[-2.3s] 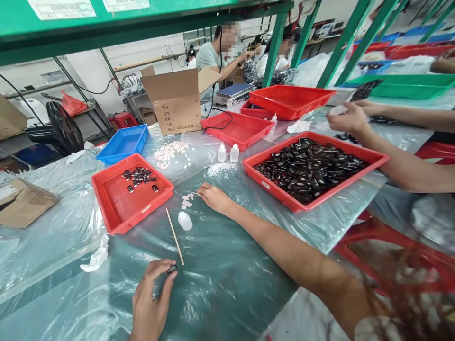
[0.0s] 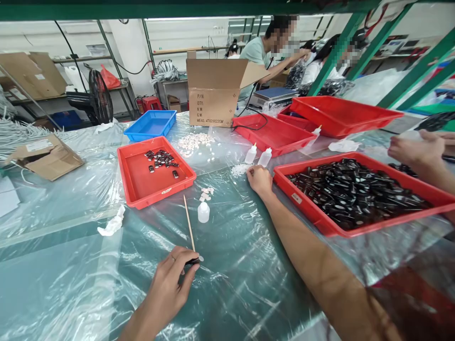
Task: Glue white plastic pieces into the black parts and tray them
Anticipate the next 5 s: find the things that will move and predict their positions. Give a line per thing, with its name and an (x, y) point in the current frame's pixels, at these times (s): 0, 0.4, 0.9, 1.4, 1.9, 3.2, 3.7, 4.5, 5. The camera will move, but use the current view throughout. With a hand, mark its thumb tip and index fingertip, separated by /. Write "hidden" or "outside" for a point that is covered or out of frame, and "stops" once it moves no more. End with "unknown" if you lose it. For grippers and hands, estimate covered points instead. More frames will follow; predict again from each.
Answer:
small black plastic part: (193, 261) (186, 255) (181, 252) (182, 255) (186, 260) (184, 258) (183, 257) (183, 259) (184, 253)
flat white plastic piece: (201, 259) (195, 253) (187, 249) (188, 252) (190, 259) (191, 254) (188, 250) (186, 253) hidden
left hand: (198, 264)/(200, 258) (191, 261)/(192, 252) (183, 256)/(185, 249) (184, 257)/(187, 252) (186, 261)/(189, 256) (187, 260)/(189, 254) (186, 258)/(187, 253) (186, 260)/(184, 256) (184, 256)/(181, 251)
right hand: (243, 162)/(244, 164) (241, 166)/(243, 173) (187, 253)/(189, 250) (189, 252)/(193, 249) (191, 261)/(190, 253) (190, 248)/(190, 254) (188, 251)/(188, 251) (189, 259)/(183, 254) (189, 264)/(178, 251)

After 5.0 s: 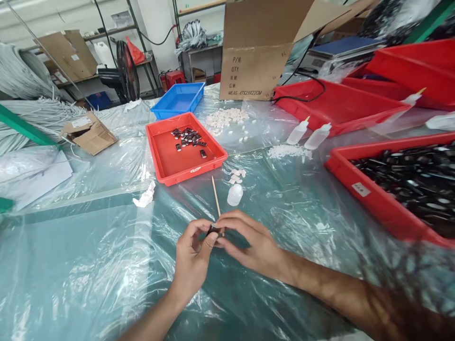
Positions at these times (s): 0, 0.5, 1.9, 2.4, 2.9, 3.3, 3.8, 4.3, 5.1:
small black plastic part: (214, 231) hidden (193, 153) stops
small black plastic part: hidden hidden hidden hidden (213, 232) (206, 223) (200, 220) (202, 220) (206, 223)
translucent glue squeeze bottle: (235, 194) (235, 194) (235, 194) (235, 194) (235, 194) (235, 194) (230, 214) (232, 217) (235, 224)
left hand: (215, 234)/(211, 229) (222, 233)/(213, 228) (198, 218)/(209, 217) (212, 226)/(220, 223) (215, 241)/(214, 219) (208, 228)/(212, 222) (204, 223)/(206, 215) (204, 224)/(208, 218) (207, 225)/(214, 220)
right hand: (220, 242)/(210, 228) (220, 236)/(211, 222) (376, 113)/(370, 125) (376, 143)/(365, 151) (209, 239)/(201, 236) (238, 203)/(236, 188) (232, 220)/(223, 204) (233, 224)/(226, 211) (238, 229)/(229, 215)

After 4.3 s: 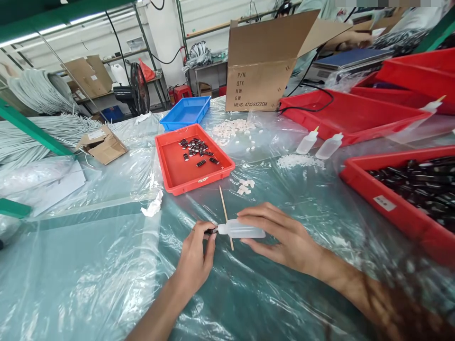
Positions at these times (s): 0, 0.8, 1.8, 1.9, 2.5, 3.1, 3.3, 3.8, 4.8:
small black plastic part: (210, 231) (215, 235) (214, 237) (215, 240) (210, 236) (212, 238) (214, 240) (217, 240) (231, 245)
translucent glue squeeze bottle: (242, 229) (246, 237) (259, 224) (254, 222) (245, 227) (247, 244) (248, 244) (252, 220) (242, 204)
left hand: (213, 235)/(217, 229) (216, 237)/(223, 232) (215, 241)/(221, 235) (213, 242)/(225, 238) (216, 236)/(212, 234) (217, 237)/(215, 236) (213, 237)/(217, 239) (217, 239)/(216, 240) (235, 250)/(232, 243)
right hand: (244, 237)/(236, 223) (249, 242)/(240, 227) (255, 231)/(254, 211) (255, 223)/(248, 211) (243, 231)/(240, 220) (250, 253)/(236, 235) (251, 253)/(236, 237) (255, 223)/(251, 215) (253, 184)/(252, 184)

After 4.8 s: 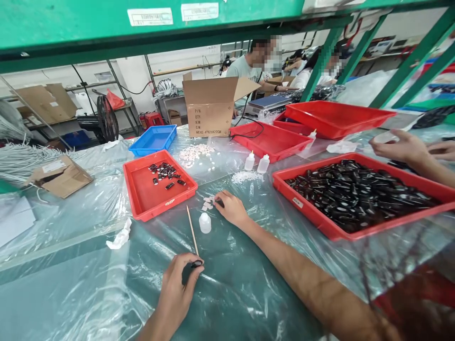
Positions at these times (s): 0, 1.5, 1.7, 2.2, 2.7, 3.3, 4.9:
small black plastic part: (197, 263) (192, 268) (190, 265) (197, 272) (188, 266) (193, 269) hidden
flat white plastic piece: hidden (196, 263) (193, 262) (202, 271) (196, 265) (200, 266) hidden
left hand: (201, 266)/(198, 261) (200, 272)/(192, 265) (196, 268)/(192, 260) (202, 279)/(201, 273) (195, 269)/(196, 265) (199, 273)/(198, 267) unknown
right hand: (216, 203)/(215, 202) (200, 271)/(203, 279) (219, 199)/(218, 205) (240, 182)/(242, 185) (203, 252)/(213, 256) (196, 263)/(206, 268) unknown

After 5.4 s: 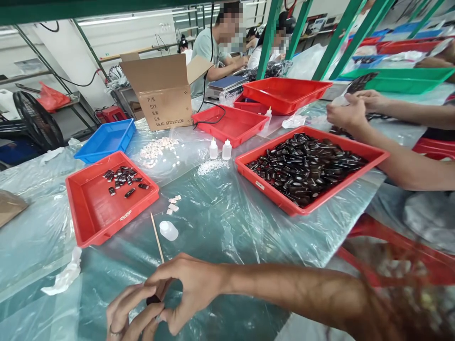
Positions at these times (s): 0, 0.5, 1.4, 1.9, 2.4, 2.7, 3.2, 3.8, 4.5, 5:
small black plastic part: hidden hidden hidden hidden hidden (142, 288) (128, 305) (126, 295) (115, 295) (110, 293)
translucent glue squeeze bottle: (168, 230) (168, 230) (168, 230) (168, 230) (168, 230) (168, 230) (168, 230) (169, 234) (153, 269) (153, 261)

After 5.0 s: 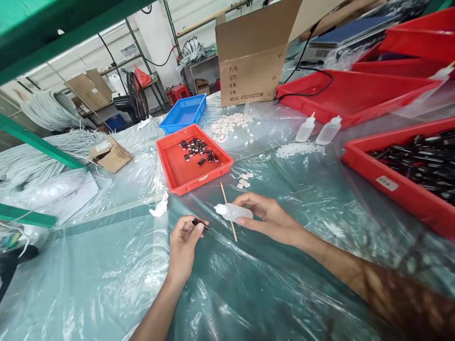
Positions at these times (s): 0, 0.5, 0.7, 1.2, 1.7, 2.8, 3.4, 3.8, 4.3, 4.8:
small black plastic part: (198, 224) (202, 224) (203, 227) (205, 229) (207, 231) (208, 229) (204, 227) (203, 229) (206, 231) (209, 233)
translucent glue squeeze bottle: (235, 213) (233, 217) (233, 220) (233, 225) (234, 232) (236, 230) (237, 219) (235, 224) (233, 234) (236, 235)
left hand: (201, 224)/(200, 224) (203, 226)/(201, 227) (206, 229)/(201, 228) (210, 232)/(203, 230) (210, 232)/(204, 231) (209, 232)/(204, 231) (205, 231)/(207, 222) (208, 232)/(205, 227) (209, 233)/(207, 230) (210, 234)/(210, 232)
right hand: (234, 220)/(232, 211) (234, 222)/(229, 214) (233, 227)/(229, 219) (232, 230)/(227, 218) (233, 238)/(227, 227) (237, 237)/(229, 224) (234, 224)/(234, 214) (232, 230)/(230, 218) (236, 239)/(221, 228) (237, 238)/(225, 231)

